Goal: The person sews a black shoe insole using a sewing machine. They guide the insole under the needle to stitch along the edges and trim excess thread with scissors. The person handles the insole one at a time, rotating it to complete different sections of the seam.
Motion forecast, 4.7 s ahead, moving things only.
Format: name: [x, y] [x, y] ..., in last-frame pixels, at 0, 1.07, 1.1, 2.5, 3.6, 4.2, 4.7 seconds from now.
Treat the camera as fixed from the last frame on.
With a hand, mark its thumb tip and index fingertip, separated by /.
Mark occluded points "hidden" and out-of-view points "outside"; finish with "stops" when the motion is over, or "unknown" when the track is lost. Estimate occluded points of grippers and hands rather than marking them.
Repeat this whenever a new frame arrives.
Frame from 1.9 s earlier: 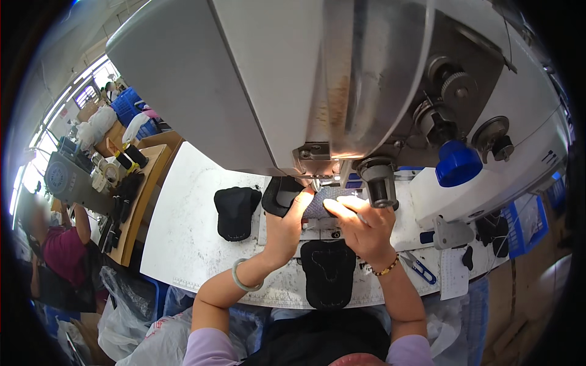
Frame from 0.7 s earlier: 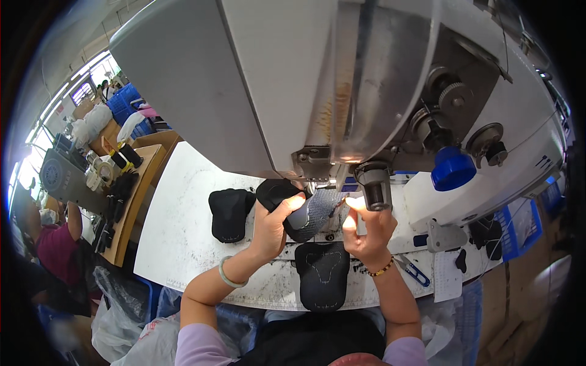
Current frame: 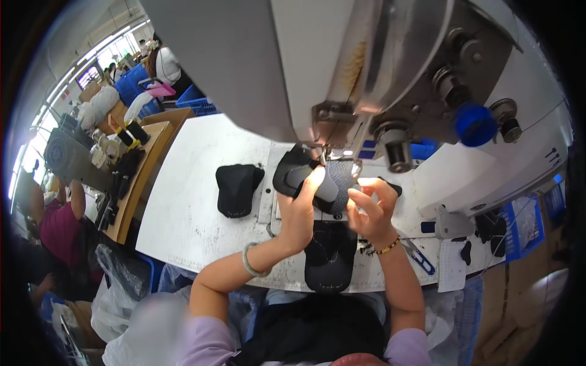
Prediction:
black mesh insole: [318, 182] [323, 180] [326, 180] [318, 173] [327, 173] [327, 176] [309, 188]
left hand: [317, 175]/[318, 170] [308, 196]/[322, 183] [307, 197]/[323, 184] [305, 168]/[312, 159] [301, 176]/[314, 166] [308, 186]/[319, 173] [298, 192]/[317, 170]
right hand: [348, 193]/[346, 188] [347, 200]/[343, 195] [348, 201]/[343, 196] [334, 191]/[330, 180] [334, 195]/[328, 183] [336, 185]/[339, 179] [336, 190]/[339, 178]

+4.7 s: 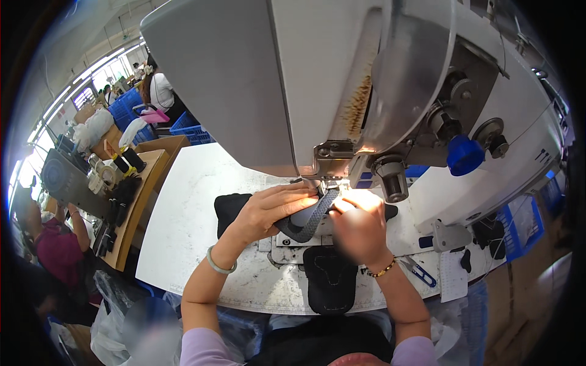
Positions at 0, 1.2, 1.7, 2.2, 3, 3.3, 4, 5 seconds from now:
black mesh insole: [308, 216] [319, 206] [312, 201] [320, 202] [304, 211] [301, 219] [313, 221] [326, 216]
left hand: [298, 220]/[315, 198] [304, 209]/[313, 194] [296, 200]/[307, 187] [295, 206]/[312, 194] [290, 180]/[298, 182] [301, 199]/[310, 184] [304, 205]/[310, 195] [318, 202]/[316, 194]
right hand: [334, 216]/[337, 204] [339, 222]/[335, 216] [334, 216]/[330, 204] [333, 216]/[332, 203] [331, 213]/[333, 203] [329, 228]/[320, 214] [344, 222]/[336, 215] [354, 217]/[349, 209]

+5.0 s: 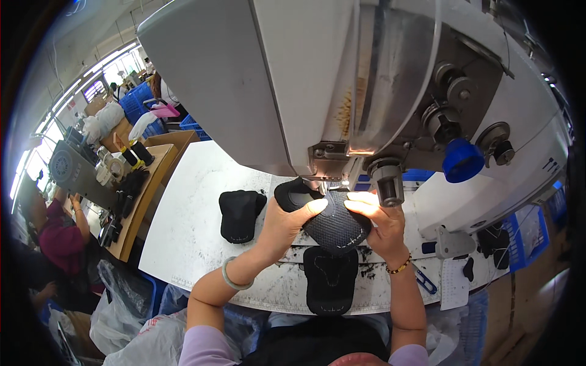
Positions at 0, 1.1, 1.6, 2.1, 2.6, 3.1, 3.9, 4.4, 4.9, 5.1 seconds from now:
black mesh insole: [327, 216] [321, 204] [239, 213] stops
black mesh insole: [331, 281] [331, 281] [331, 281] [333, 279] [326, 252] [325, 250] [321, 247] [320, 216] stops
small black patch: [384, 215] [384, 215] [384, 215] [385, 213] [343, 256] [327, 234] [317, 229] [314, 196] stops
left hand: [320, 202]/[319, 193] [301, 178]/[308, 174] [224, 205]/[214, 204] [323, 272]/[323, 245] [311, 229]/[309, 222] [325, 233]/[331, 229] [313, 225]/[319, 220] [308, 185]/[311, 178] [309, 185]/[314, 181] [313, 196]/[316, 191]
right hand: [356, 218]/[351, 210] [392, 191]/[389, 181] [399, 186]/[399, 176] [390, 218]/[394, 204] [353, 260]/[356, 249] [336, 235]/[356, 229] [347, 250]/[325, 249] [335, 228]/[327, 206] [331, 230]/[330, 207] [334, 224]/[335, 206]

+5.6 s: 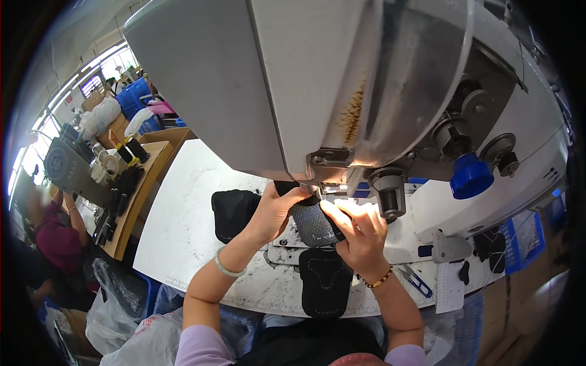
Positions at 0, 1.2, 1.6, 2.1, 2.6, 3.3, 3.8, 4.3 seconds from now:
black mesh insole: [312, 216] [315, 207] [304, 209] [306, 214] [311, 213] [322, 207] [321, 203] [313, 212]
small black patch: [306, 196] [288, 205] [292, 208] [307, 218] [311, 216] [324, 223] hidden hidden
left hand: [305, 191]/[308, 182] [303, 197]/[310, 195] [305, 213]/[313, 208] [303, 204]/[307, 194] [309, 206]/[313, 206] [307, 231]/[322, 217] [308, 230]/[322, 212] [295, 210]/[312, 199]
right hand: [342, 233]/[325, 209] [338, 228]/[326, 220] [353, 221]/[336, 214] [357, 212]/[349, 203] [340, 229]/[331, 222] [344, 225]/[337, 219] [348, 223]/[337, 220] [332, 223]/[322, 210]

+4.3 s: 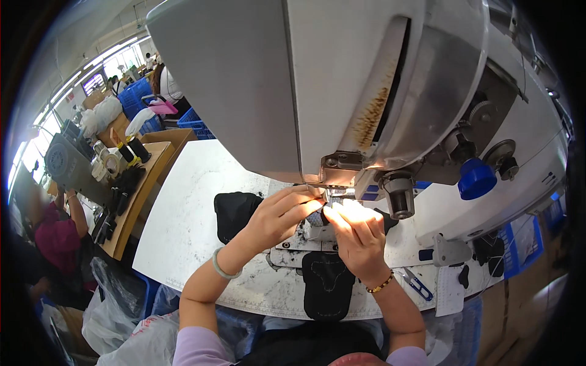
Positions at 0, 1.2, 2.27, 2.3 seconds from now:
left hand: [300, 213]/[317, 202] [303, 216]/[314, 207] [295, 226]/[321, 208] [296, 228]/[322, 210]
right hand: [336, 226]/[327, 213] [332, 226]/[333, 218] [326, 236]/[330, 227] [324, 238]/[329, 228]

